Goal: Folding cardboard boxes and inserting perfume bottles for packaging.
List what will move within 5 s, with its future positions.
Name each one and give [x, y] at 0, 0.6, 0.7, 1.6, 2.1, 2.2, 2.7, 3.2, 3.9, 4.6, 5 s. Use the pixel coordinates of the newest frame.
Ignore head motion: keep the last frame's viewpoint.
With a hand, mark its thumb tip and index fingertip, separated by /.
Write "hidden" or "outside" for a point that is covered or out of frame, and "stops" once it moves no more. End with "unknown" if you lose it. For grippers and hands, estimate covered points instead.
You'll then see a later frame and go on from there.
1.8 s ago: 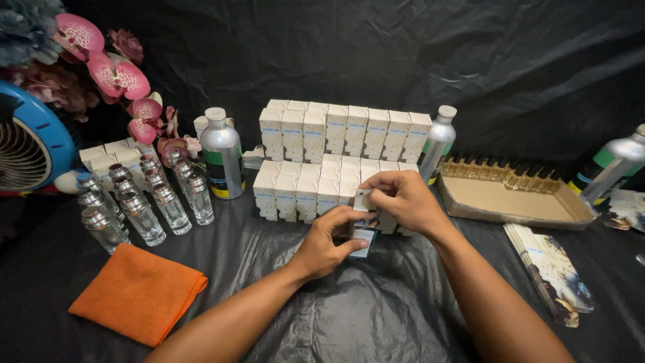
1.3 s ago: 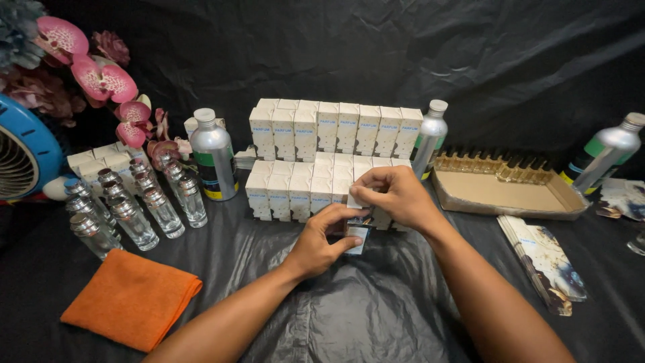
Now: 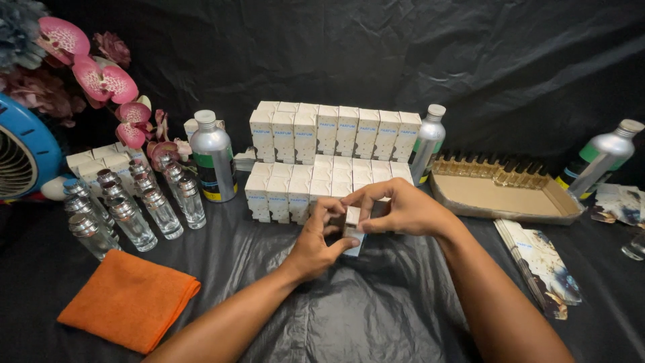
white patterned perfume box: [353, 232] [363, 243] [363, 240] [332, 136] [330, 134] [329, 134] [324, 135] stops
white and blue patterned perfume box: [544, 266] [544, 266] [544, 266] [544, 266] [544, 266] [544, 266] [544, 266] [544, 266] [544, 270] [546, 270] [580, 221]
left hand: [361, 240]/[342, 212] [366, 254]/[354, 220] [363, 248]/[353, 213] [320, 134]/[322, 113] [318, 130]/[320, 114] [318, 129]/[319, 113] [321, 110]/[320, 107] [400, 126]/[403, 123] [518, 246]/[514, 241] [523, 244]/[521, 244] [610, 197]/[541, 197]
right hand: [360, 228]/[360, 223] [376, 249]/[365, 221] [372, 247]/[367, 222] [340, 137]/[336, 118] [343, 144]/[334, 116] [343, 145]/[334, 116] [341, 122]/[345, 104] [412, 125]/[410, 121] [537, 259]/[552, 255] [541, 263]/[553, 261] [569, 226]/[571, 191]

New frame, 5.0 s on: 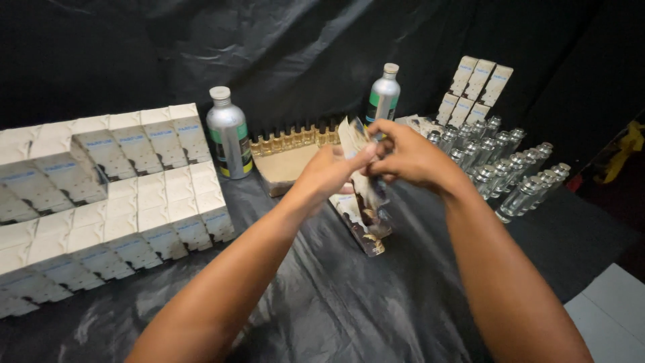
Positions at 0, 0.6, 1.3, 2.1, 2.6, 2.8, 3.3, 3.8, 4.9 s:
white and blue patterned perfume box: [363, 171] [228, 162] [125, 192] [128, 190] [123, 194] [132, 191] [122, 194] [111, 194] [153, 211]
left hand: [375, 144]/[343, 155] [255, 147]/[246, 135] [154, 169]/[149, 157] [153, 175]/[149, 159] [150, 174]/[150, 160] [153, 175]/[150, 160] [152, 171]/[149, 161] [130, 170]/[129, 156] [97, 154]/[43, 140]
right hand: [367, 173]/[362, 142] [259, 142]/[266, 102] [174, 162]/[184, 142] [183, 152]/[198, 126] [179, 172]/[188, 137] [180, 156]/[201, 128] [177, 171]/[190, 136] [178, 206]/[183, 166] [197, 182]/[196, 136]

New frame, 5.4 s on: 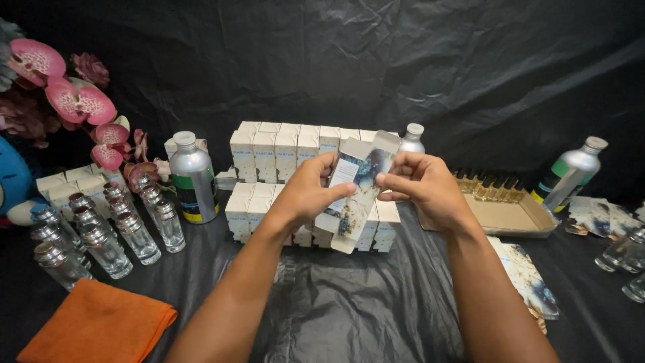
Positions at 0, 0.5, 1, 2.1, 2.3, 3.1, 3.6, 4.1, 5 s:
white and blue patterned perfume box: [358, 191] [349, 184] [354, 192] [344, 185] [342, 185] [334, 180] [346, 194] [331, 183] [333, 183]
left hand: [356, 188]/[354, 175] [349, 158]/[353, 169] [358, 169]/[356, 180] [340, 161]/[342, 175] [338, 159]/[338, 171] [330, 156]/[330, 167] [350, 170]/[348, 180] [332, 158]/[330, 169] [331, 160]/[334, 171]
right hand: [376, 178]/[386, 173] [357, 198]/[363, 195] [372, 168]/[373, 171] [356, 191]/[359, 191] [351, 207]/[356, 205] [349, 205]/[352, 205] [363, 172]/[367, 176] [345, 212]/[350, 212] [344, 223]/[350, 219]

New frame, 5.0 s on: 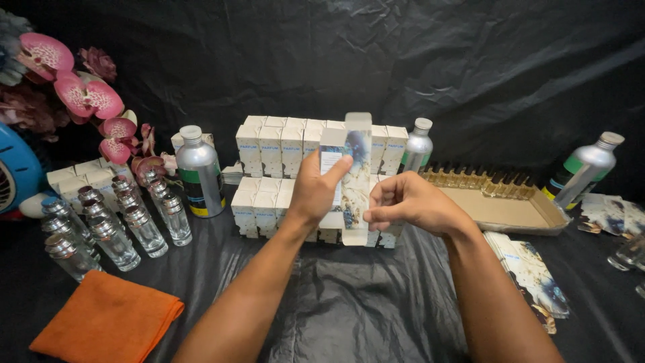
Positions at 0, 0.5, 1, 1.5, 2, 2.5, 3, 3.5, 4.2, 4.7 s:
white and blue patterned perfume box: [350, 179] [361, 186] [370, 189] [374, 199] [379, 208] [380, 210] stops
left hand: [348, 156]/[351, 167] [365, 170]/[367, 164] [376, 187]/[364, 166] [379, 208]/[372, 179] [381, 221]/[376, 190] [383, 224]/[378, 192] [385, 227]/[380, 194] [385, 228]/[379, 195] [391, 228]/[382, 196] [392, 228]/[383, 198]
right hand: [360, 220]/[366, 216] [377, 175]/[377, 170] [373, 177]/[374, 170] [410, 139]/[395, 146] [401, 146]/[392, 153] [382, 160]/[381, 156] [390, 165]/[386, 157] [391, 165]/[384, 162] [385, 165]/[384, 161] [390, 167]/[384, 157]

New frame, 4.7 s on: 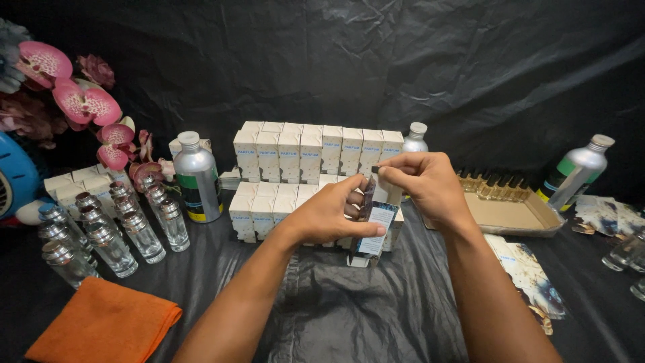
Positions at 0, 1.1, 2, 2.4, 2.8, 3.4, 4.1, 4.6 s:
white and blue patterned perfume box: [376, 218] [373, 217] [371, 217] [370, 217] [372, 217] [371, 218] [370, 215] [364, 200]
left hand: [384, 232]/[375, 202] [378, 227]/[372, 199] [376, 229]/[370, 199] [376, 231]/[368, 200] [377, 231]/[370, 201] [374, 230]/[368, 202] [374, 231]/[367, 198] [365, 210]/[352, 154]

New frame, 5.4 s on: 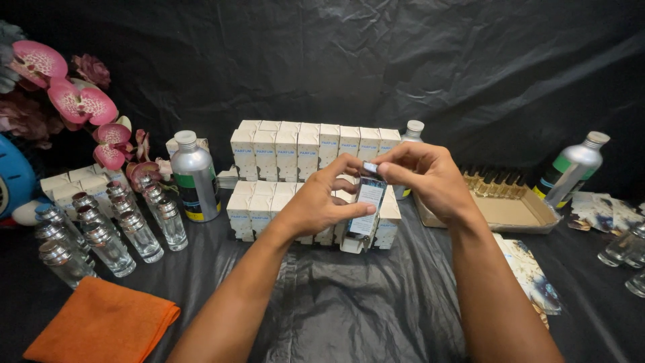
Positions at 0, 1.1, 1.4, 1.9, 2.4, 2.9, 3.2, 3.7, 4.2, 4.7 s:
white and blue patterned perfume box: [367, 204] [413, 215] [450, 231] [467, 232] [471, 235] [473, 238] [449, 239] [374, 243] [356, 250] [357, 247]
small amber perfume bottle with black cap: hidden hidden hidden [491, 188] [488, 191] [507, 161] [488, 159] [380, 226] hidden hidden
left hand: [369, 211]/[367, 176] [397, 236]/[401, 191] [450, 248]/[442, 221] [470, 249]/[461, 221] [471, 249]/[465, 225] [473, 250]/[468, 228] [450, 252]/[445, 229] [378, 253]/[368, 227] [362, 259]/[351, 228] [362, 258]/[349, 217]
right hand: [379, 168]/[377, 162] [420, 224]/[416, 169] [474, 166]/[477, 157] [501, 183]/[492, 174] [500, 192]/[490, 182] [522, 150]/[519, 145] [505, 142]/[508, 131] [384, 221]/[378, 216] [359, 233]/[355, 232] [375, 228]/[369, 227]

